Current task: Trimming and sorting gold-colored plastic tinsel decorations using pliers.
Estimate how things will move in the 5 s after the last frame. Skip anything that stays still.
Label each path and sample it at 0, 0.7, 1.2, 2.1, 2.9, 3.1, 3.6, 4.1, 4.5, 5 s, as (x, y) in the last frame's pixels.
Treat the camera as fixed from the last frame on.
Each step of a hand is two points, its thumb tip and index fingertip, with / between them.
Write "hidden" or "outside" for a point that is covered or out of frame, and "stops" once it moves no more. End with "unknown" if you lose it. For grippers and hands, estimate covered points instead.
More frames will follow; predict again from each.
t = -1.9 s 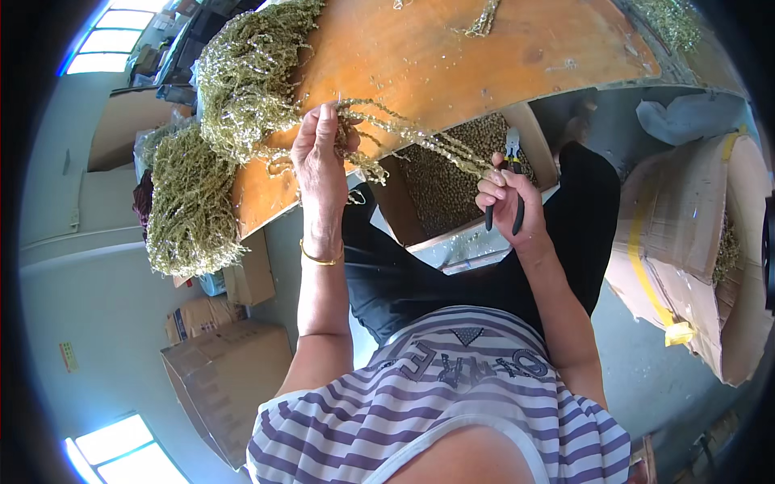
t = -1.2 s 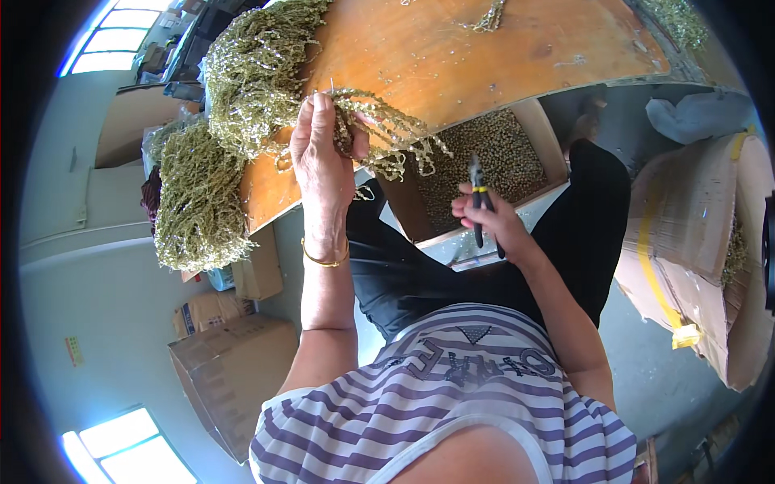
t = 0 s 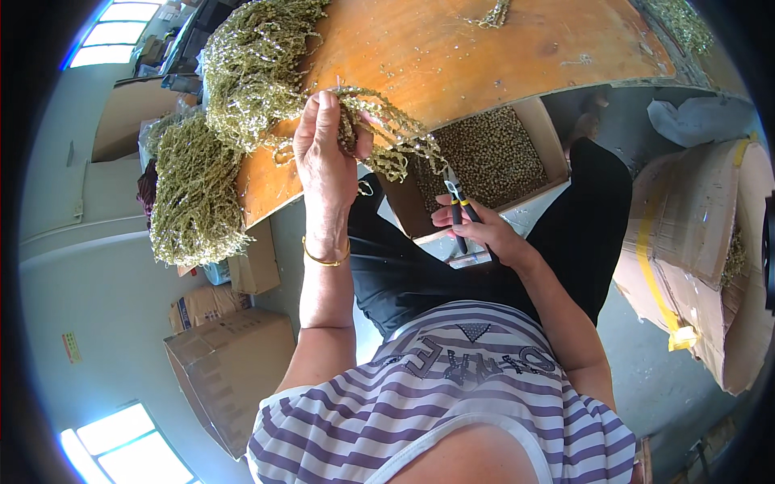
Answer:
black and yellow cutting pliers: (459, 201) (462, 196) (497, 158) (498, 143) (504, 145) (503, 146) (501, 147) (499, 150) (517, 172) (491, 197)
small bunch of gold tinsel strands: (378, 131) (380, 132) (420, 158) (459, 183) (460, 200) (462, 196) (465, 203) (466, 205) (465, 165) (458, 173)
left hand: (320, 97)/(345, 96) (338, 95)/(360, 103) (409, 142)/(417, 139) (444, 160)/(451, 164) (449, 166)/(460, 179) (451, 165)/(464, 177) (453, 181)/(462, 185) (449, 182)/(463, 192) (454, 175)/(458, 176) (452, 175)/(454, 174)
right hand: (459, 228)/(441, 201) (456, 215)/(452, 207) (464, 179)/(479, 145) (467, 172)/(473, 141) (483, 170)/(482, 147) (480, 170)/(481, 145) (477, 179)/(478, 151) (483, 177)/(473, 156) (506, 181)/(519, 156) (494, 212)/(498, 186)

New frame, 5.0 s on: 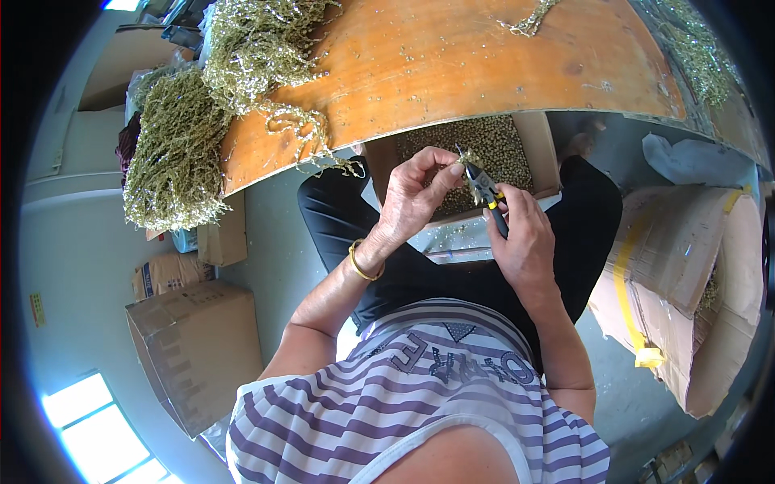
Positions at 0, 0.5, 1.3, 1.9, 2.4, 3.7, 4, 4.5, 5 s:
black and yellow cutting pliers: (492, 198) (492, 191) (495, 194) (507, 194) (503, 191) (510, 167) (495, 182) (497, 182) (491, 174)
left hand: (458, 170)/(460, 169) (458, 172)/(453, 163) (457, 157)/(466, 165) (464, 162)/(466, 163) (463, 165)/(465, 165) (448, 143)/(452, 151) (453, 144)/(458, 150) (453, 153)/(457, 156) (454, 152)/(450, 150)
right hand: (492, 214)/(501, 189) (496, 212)/(505, 176) (492, 209)/(504, 182) (511, 211)/(519, 178) (505, 206)/(513, 175) (511, 176)/(519, 156) (499, 196)/(505, 172) (506, 199)/(509, 167) (505, 192)/(504, 156)

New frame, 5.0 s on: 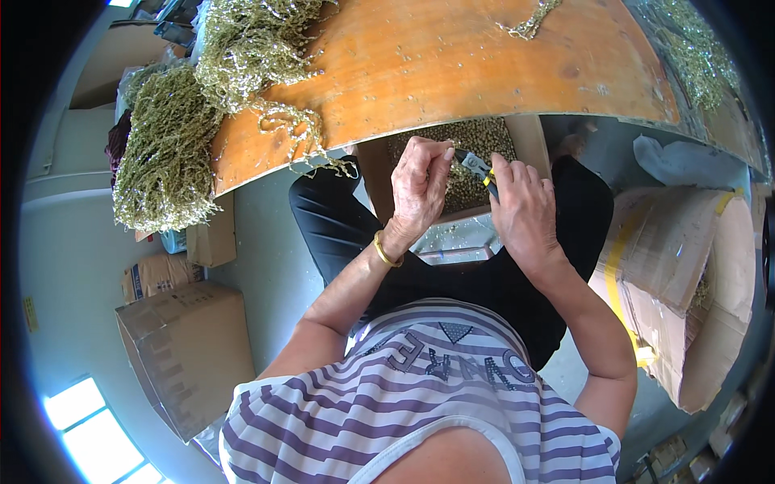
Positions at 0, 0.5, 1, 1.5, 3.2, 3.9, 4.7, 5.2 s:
black and yellow cutting pliers: (487, 175) (482, 164) (480, 165) (478, 165) (483, 175) (494, 165) (518, 168) (518, 166)
small bunch of gold tinsel strands: (455, 171) (452, 159) (454, 166) (449, 161) (447, 173) (461, 195) (479, 185) (474, 204)
left hand: (450, 153)/(447, 151) (450, 144)/(447, 142) (450, 140)/(449, 145) (441, 140)/(444, 148) (443, 149)/(446, 154) (461, 164)/(466, 164) (474, 185)/(476, 179) (469, 178)/(476, 175)
right hand: (500, 193)/(500, 158) (488, 175)/(493, 161) (483, 176)/(489, 163) (485, 175)/(489, 159) (491, 190)/(493, 170) (470, 178)/(474, 159) (490, 179)/(494, 161) (490, 180)/(490, 160)

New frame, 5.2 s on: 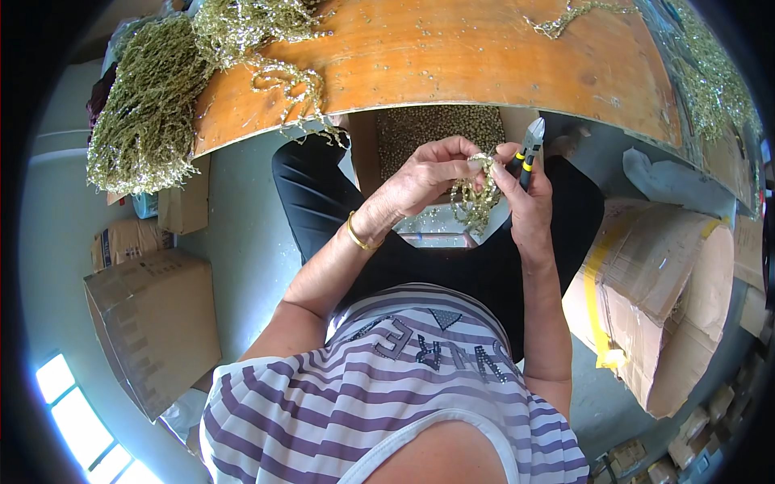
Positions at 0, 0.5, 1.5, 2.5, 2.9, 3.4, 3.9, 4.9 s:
black and yellow cutting pliers: (526, 160) (524, 159) (530, 169) (509, 173) (516, 179) (515, 184) (509, 183) (508, 178)
small bunch of gold tinsel strands: (476, 191) (482, 180) (488, 175) (471, 169) (465, 173) (463, 175) stops
left hand: (476, 164)/(482, 162) (476, 172)/(478, 164) (481, 166)/(487, 160) (470, 157)/(473, 152) (464, 151)/(469, 146) (465, 154)/(470, 146) (463, 159)/(468, 151) (461, 155)/(461, 151)
right hand: (496, 170)/(498, 150) (491, 173)/(499, 149) (498, 170)/(506, 156) (485, 175)/(491, 160) (505, 178)/(515, 163) (526, 197)/(523, 164) (522, 195)/(517, 165) (525, 185)/(517, 158)

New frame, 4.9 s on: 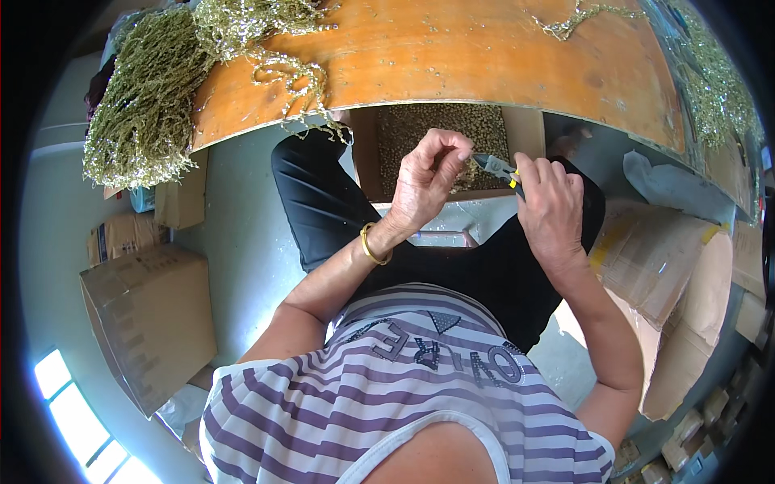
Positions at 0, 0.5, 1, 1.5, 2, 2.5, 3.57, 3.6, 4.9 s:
black and yellow cutting pliers: (512, 178) (489, 184) (524, 177) (520, 165) (509, 170) (529, 176) (539, 173) (538, 173) (525, 169)
small bunch of gold tinsel strands: (463, 172) (466, 166) (465, 161) (479, 169) (478, 169) (483, 170) (480, 177) stops
left hand: (466, 154)/(466, 149) (460, 139)/(459, 133) (466, 155)/(470, 147) (472, 170)/(478, 164) (472, 163)/(475, 153) (476, 157)/(482, 154) (478, 165)/(491, 152) (481, 169)/(497, 153) (476, 165)/(477, 166)
right hand: (529, 186)/(522, 159) (477, 192)/(482, 183) (515, 181)/(524, 164) (497, 169)/(503, 151) (497, 167)/(507, 150) (500, 166)/(514, 162) (502, 172)/(518, 159) (502, 171)/(518, 159) (495, 169)/(503, 156)

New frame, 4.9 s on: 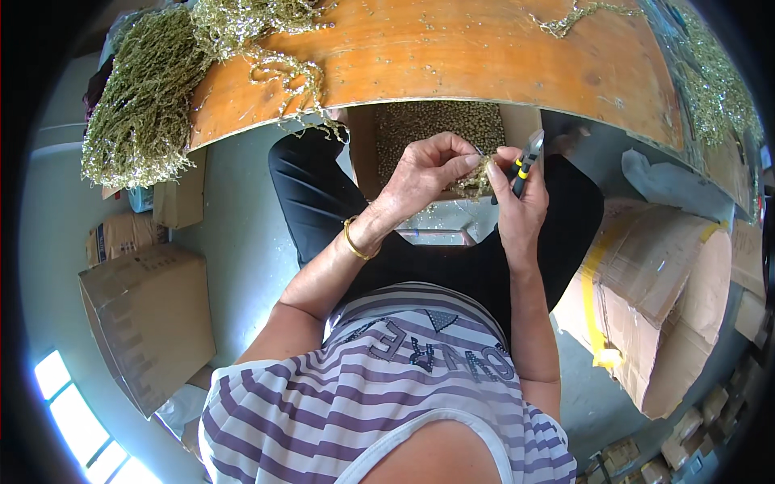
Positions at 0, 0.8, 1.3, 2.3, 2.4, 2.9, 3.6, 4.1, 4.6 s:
black and yellow cutting pliers: (523, 167) (524, 162) (522, 164) (516, 165) (509, 165) (500, 164) (517, 170) (525, 167) (505, 170)
small bunch of gold tinsel strands: (477, 175) (474, 169) (476, 174) (465, 178) (465, 178) (458, 188) (472, 178) (475, 177) (467, 179)
left hand: (474, 164)/(474, 164) (475, 161)/(476, 149) (469, 166)/(472, 157) (463, 160)/(467, 145) (461, 157)/(466, 143) (456, 175)/(459, 170) (471, 171)/(473, 167) (467, 167)/(473, 162) (461, 166)/(465, 163)
right hand: (492, 167)/(501, 154) (490, 170)/(500, 152) (492, 170)/(498, 154) (484, 175)/(493, 157) (479, 177)/(488, 157) (475, 179)/(478, 162) (482, 173)/(494, 158) (491, 170)/(500, 156) (477, 171)/(485, 157)

